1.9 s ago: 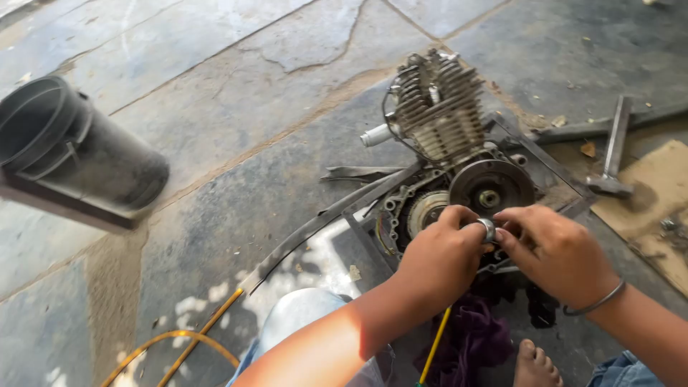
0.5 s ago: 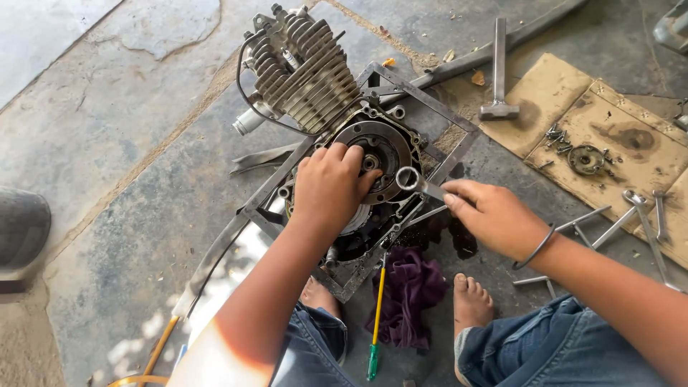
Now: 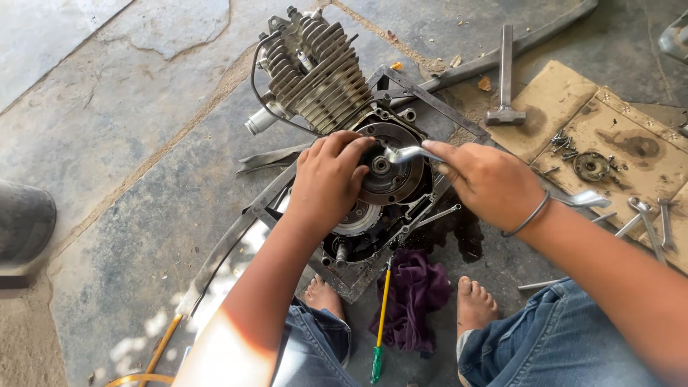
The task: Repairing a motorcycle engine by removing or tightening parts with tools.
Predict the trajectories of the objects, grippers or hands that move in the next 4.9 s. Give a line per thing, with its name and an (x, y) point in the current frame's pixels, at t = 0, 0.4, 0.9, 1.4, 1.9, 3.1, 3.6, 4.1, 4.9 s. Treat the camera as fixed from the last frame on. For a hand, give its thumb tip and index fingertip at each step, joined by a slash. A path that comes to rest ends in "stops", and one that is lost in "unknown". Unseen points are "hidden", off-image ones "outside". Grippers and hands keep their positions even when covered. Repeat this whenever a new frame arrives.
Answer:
long silver ring spanner: (489, 175) (493, 180) (392, 280) (490, 184) (411, 240) (483, 201) (476, 169) (461, 220) (411, 238)
dark round clutch drum: (382, 163) (387, 161) (383, 163) (380, 166) (384, 160) (397, 157) (396, 160) (397, 157) (401, 157)
left hand: (363, 173)/(373, 138) (369, 178)/(379, 152) (365, 176)/(369, 136) (369, 173)/(373, 149) (360, 169)/(365, 145) (387, 178)/(392, 157) (399, 184)/(405, 158) (398, 184)/(404, 157) (400, 182)/(411, 158)
right hand: (444, 169)/(427, 141) (424, 178)/(418, 157) (385, 271)/(383, 285) (423, 154)/(430, 159) (386, 216)/(398, 219) (410, 153)/(435, 182) (430, 151)/(451, 168) (416, 184)/(431, 176) (397, 256)/(397, 260)

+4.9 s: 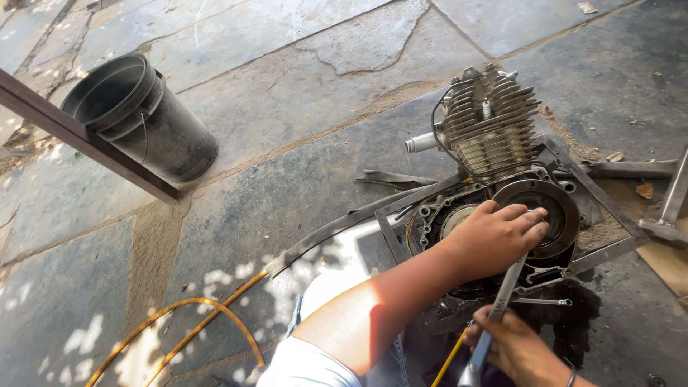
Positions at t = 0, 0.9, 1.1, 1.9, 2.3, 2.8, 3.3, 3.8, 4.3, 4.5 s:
long silver ring spanner: (502, 301) (494, 301) (494, 301) (492, 301) (479, 290) (474, 280) (523, 297) (564, 278) (627, 250) (583, 297)
left hand: (523, 242)/(542, 224) (525, 242)/(541, 224) (523, 242)/(541, 226) (520, 240)/(537, 224) (515, 241)/(535, 225) (472, 208)/(474, 191) (460, 209)/(465, 189) (464, 216)/(469, 197) (468, 219)/(473, 202) (467, 221)/(470, 206)
right hand: (482, 311)/(478, 316) (455, 349)/(458, 356) (454, 350)/(456, 356) (462, 319)/(463, 324) (469, 281)/(466, 281) (452, 282)/(452, 280) (524, 292)/(506, 308) (568, 261)/(553, 293) (592, 243)/(626, 246) (565, 275)/(576, 316)

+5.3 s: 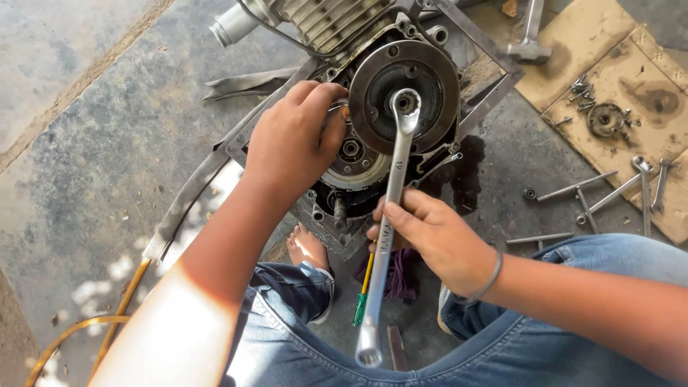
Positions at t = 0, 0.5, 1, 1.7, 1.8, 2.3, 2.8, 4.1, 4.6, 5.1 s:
long silver ring spanner: (389, 220) (523, 141) (528, 80) (387, 199) (390, 200) (438, 186) (478, 170) (472, 166) stops
dark round clutch drum: (404, 99) (408, 101) (408, 101) (406, 103) (410, 112) (407, 108) (408, 105) (407, 98) stops
left hand: (341, 116)/(342, 94) (338, 119)/(339, 98) (350, 128)/(347, 105) (358, 117)/(346, 93) (370, 119)/(359, 93) (426, 111)/(412, 83) (414, 119)/(402, 71) (407, 124)/(367, 32) stops
right hand: (391, 207)/(379, 218) (465, 127)/(493, 147) (482, 84)/(536, 72) (391, 193)/(386, 188) (390, 183)/(382, 185) (419, 141)/(417, 163) (442, 122)/(440, 148) (427, 148)/(449, 140) (420, 164)/(449, 140) (420, 166)/(447, 140)

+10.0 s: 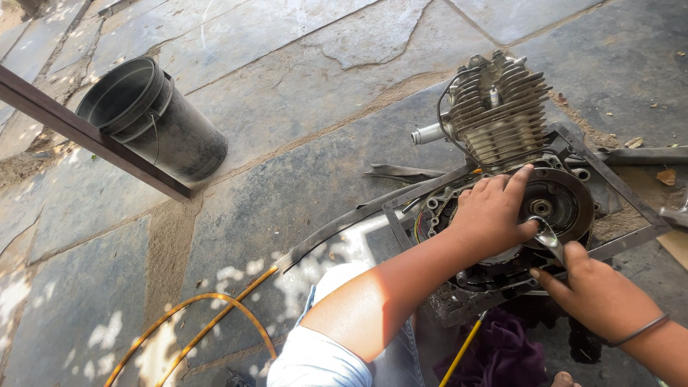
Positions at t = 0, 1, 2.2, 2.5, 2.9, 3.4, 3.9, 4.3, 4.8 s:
long silver ring spanner: (589, 291) (589, 294) (587, 295) (587, 295) (588, 295) (587, 295) (604, 283) (541, 309) (654, 289)
dark round clutch drum: (543, 207) (545, 208) (545, 208) (544, 208) (544, 209) (543, 208) (542, 208) (539, 206) (563, 215)
left hand: (534, 230)/(525, 164) (533, 231)/(524, 165) (534, 230)/(524, 164) (533, 230)/(523, 165) (535, 230)/(524, 165) (533, 228)/(523, 164) (527, 223)/(518, 165) (520, 217)/(512, 162) (516, 199)/(502, 184)
right hand: (537, 277)/(572, 263) (536, 278)/(571, 266) (536, 277)/(571, 263) (535, 278)/(571, 265) (535, 278)/(570, 264) (535, 278)/(570, 266) (572, 271)/(585, 270) (533, 277)/(518, 297) (609, 258)/(617, 284)

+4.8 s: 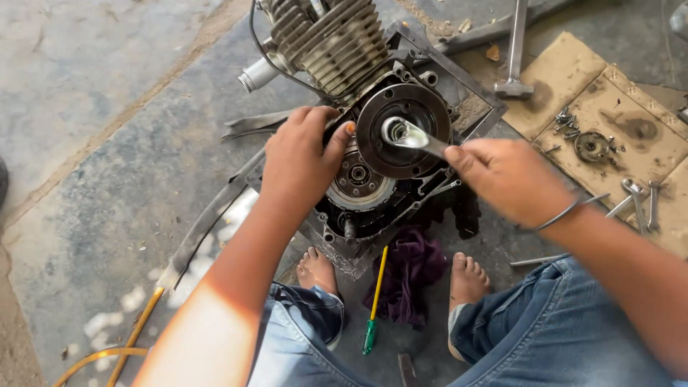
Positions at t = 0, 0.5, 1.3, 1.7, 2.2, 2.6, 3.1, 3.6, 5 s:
long silver ring spanner: (489, 169) (511, 135) (407, 265) (505, 143) (417, 228) (473, 160) (491, 116) (484, 149) (392, 226)
dark round clutch drum: (403, 131) (403, 131) (403, 131) (403, 131) (386, 139) (393, 129) (398, 128) (394, 132) (401, 127)
left hand: (349, 128)/(332, 113) (354, 140)/(337, 121) (345, 129)/(329, 117) (346, 137)/(329, 120) (372, 170)/(387, 135) (385, 172)/(386, 131) (394, 174)/(398, 119) (395, 169)/(398, 126) (410, 315)/(375, 300)
right hand: (449, 156)/(464, 174) (446, 140)/(487, 139) (374, 264)/(380, 271) (427, 132)/(444, 131) (399, 202)/(405, 213) (428, 149)/(433, 155) (443, 118)/(454, 122) (433, 135)/(445, 144) (403, 147)/(383, 189)

